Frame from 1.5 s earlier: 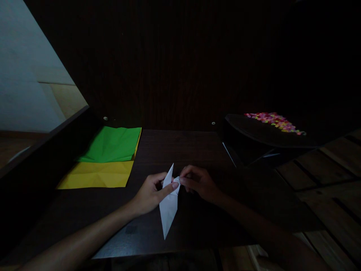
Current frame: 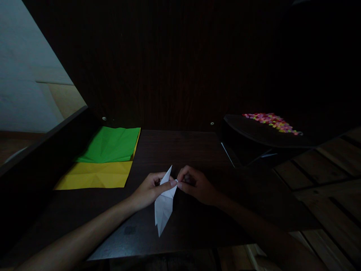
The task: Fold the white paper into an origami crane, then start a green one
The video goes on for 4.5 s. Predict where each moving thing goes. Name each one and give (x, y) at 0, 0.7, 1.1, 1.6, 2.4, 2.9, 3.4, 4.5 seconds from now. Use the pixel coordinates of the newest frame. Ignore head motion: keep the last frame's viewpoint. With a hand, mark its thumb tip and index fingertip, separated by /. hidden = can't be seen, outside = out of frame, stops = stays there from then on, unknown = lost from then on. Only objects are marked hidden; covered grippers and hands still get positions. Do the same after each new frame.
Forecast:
white origami crane: (165, 197) (164, 200) (160, 195) (166, 188) (176, 173) (176, 180) (177, 186) (177, 183)
left hand: (178, 183)/(174, 189) (176, 184)/(172, 190) (166, 176)/(166, 182) (165, 173)/(168, 178) (174, 181)/(168, 171) (179, 187)/(178, 191) (178, 192)/(175, 197) (176, 186)/(173, 197)
right hand: (178, 185)/(180, 183) (177, 188)/(180, 186) (176, 189)/(176, 182) (177, 179)/(171, 181) (181, 172)/(184, 167) (178, 178)/(182, 173) (179, 183)/(184, 191) (181, 175)/(185, 181)

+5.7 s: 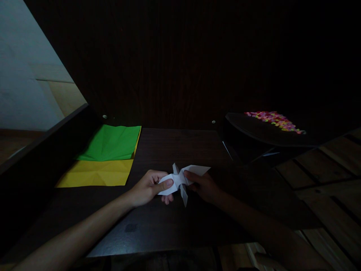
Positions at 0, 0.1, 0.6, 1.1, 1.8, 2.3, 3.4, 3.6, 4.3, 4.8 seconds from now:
white origami crane: (179, 180) (179, 180) (179, 177) (180, 177) (180, 181) (180, 177) (181, 169) (181, 170) (182, 171) (181, 161)
left hand: (176, 183)/(172, 193) (176, 183)/(172, 194) (175, 180)/(173, 191) (176, 181)/(173, 192) (175, 184)/(171, 195) (177, 185)/(175, 191) (173, 184)/(175, 178) (175, 181)/(175, 180) (175, 186)/(174, 185) (166, 169)/(166, 171)
right hand: (183, 172)/(188, 176) (184, 172)/(188, 177) (184, 170)/(189, 176) (185, 170)/(190, 176) (185, 174)/(189, 179) (187, 164)/(190, 172) (194, 150)/(193, 163) (192, 153)/(191, 163) (192, 162)/(184, 162) (198, 158)/(189, 153)

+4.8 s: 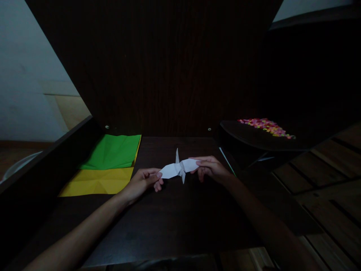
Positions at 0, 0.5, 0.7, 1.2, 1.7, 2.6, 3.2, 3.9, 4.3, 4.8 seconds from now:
white origami crane: (179, 168) (175, 162) (174, 160) (177, 169) (175, 176) (175, 175) (179, 175) (204, 142) stops
left hand: (165, 175)/(166, 178) (161, 171)/(162, 170) (164, 173)/(165, 170) (168, 180)/(168, 170) (167, 180)/(171, 176) (167, 181)/(172, 177) (163, 174)/(168, 170) (167, 183)/(171, 179) stops
right hand: (196, 164)/(187, 160) (199, 154)/(195, 151) (192, 163)/(191, 157) (188, 175)/(183, 171) (185, 179)/(178, 176) (186, 180)/(181, 173) (189, 167)/(188, 168) (211, 139)/(209, 140) (208, 138)/(208, 139) (222, 134)/(218, 137)

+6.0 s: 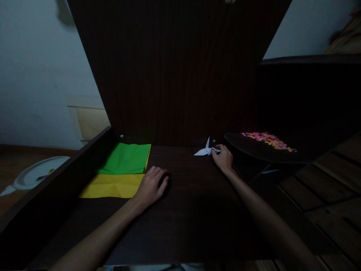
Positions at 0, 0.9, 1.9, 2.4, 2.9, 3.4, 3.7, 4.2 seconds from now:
green paper sheet: (127, 159) (125, 158) (148, 141) (182, 175) (182, 179) (183, 181) (184, 182) (179, 179)
left hand: (167, 177)/(168, 173) (142, 170)/(136, 166) (142, 153)/(143, 153) (170, 168)/(168, 169) (171, 178)/(169, 162) (178, 198)/(180, 176) (182, 201)/(182, 176) (185, 196)/(179, 174)
right hand: (213, 149)/(214, 148) (194, 172)/(192, 173) (194, 170)/(193, 170) (207, 157)/(194, 164) (194, 175)/(199, 163) (195, 175)/(200, 162) (192, 174)/(197, 163) (187, 178)/(188, 160)

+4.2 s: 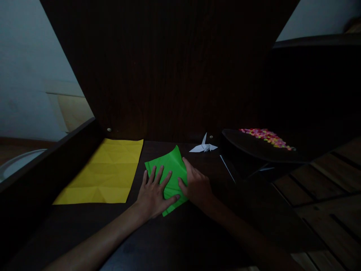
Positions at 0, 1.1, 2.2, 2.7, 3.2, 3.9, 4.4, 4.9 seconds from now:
left hand: (178, 197)/(172, 173) (172, 197)/(175, 170) (167, 188)/(171, 170) (168, 189)/(167, 175) (168, 191)/(170, 181) (169, 194)/(175, 188) (169, 194)/(175, 190) (168, 195)/(175, 192)
right hand: (181, 179)/(182, 159) (180, 189)/(173, 178) (183, 187)/(175, 176) (180, 191)/(175, 176) (181, 195)/(176, 179) (180, 195)/(176, 183) (180, 196)/(176, 185) (180, 196)/(176, 188)

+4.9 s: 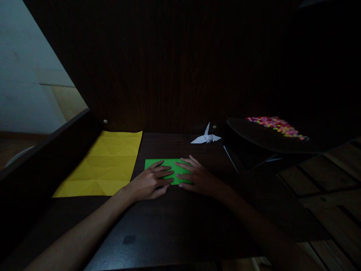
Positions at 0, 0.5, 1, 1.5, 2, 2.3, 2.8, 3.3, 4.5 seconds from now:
left hand: (168, 187)/(175, 184) (169, 189)/(174, 186) (172, 184)/(174, 182) (171, 184)/(178, 175) (172, 185)/(177, 169) (171, 184)/(175, 165) (172, 184)/(176, 164) unknown
right hand: (181, 188)/(176, 180) (181, 188)/(176, 181) (180, 185)/(176, 180) (180, 184)/(177, 181) (177, 181)/(177, 181) (178, 182)/(176, 181) (178, 181)/(171, 162) (174, 180)/(171, 161) (172, 180)/(175, 160)

